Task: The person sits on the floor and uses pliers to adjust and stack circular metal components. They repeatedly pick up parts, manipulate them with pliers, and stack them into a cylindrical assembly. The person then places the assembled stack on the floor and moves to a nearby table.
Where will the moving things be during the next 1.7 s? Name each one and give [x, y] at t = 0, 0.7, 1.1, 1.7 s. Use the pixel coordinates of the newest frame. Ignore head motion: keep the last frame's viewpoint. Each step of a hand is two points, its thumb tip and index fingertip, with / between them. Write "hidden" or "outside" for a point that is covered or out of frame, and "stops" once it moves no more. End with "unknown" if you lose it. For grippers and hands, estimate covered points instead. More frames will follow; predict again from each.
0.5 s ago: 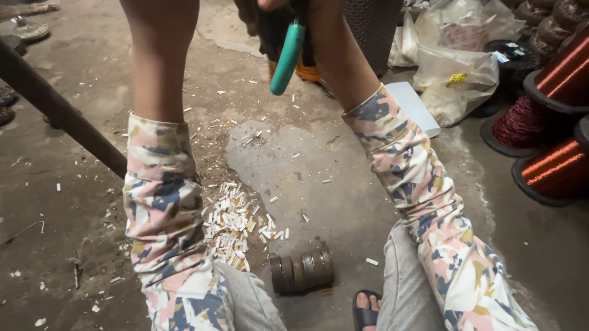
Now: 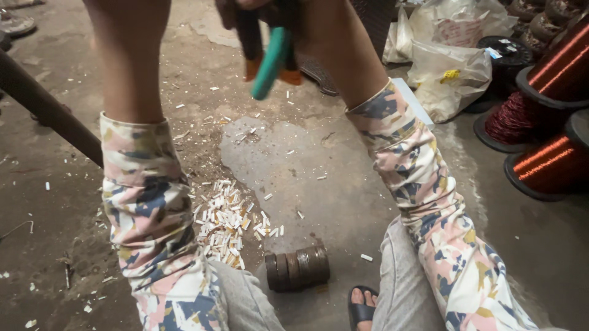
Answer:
orange and black handled snips: [267, 51] [373, 150] [381, 193] [380, 257]
teal-handled knife: [271, 61] [374, 202] [392, 226] [417, 265]
left hand: outside [242, 211]/[244, 202] [268, 285]/[264, 282] [281, 319]/[275, 322]
right hand: outside/[244, 12] [370, 168]/[352, 149] [380, 204]/[365, 199] [396, 272]/[391, 261]

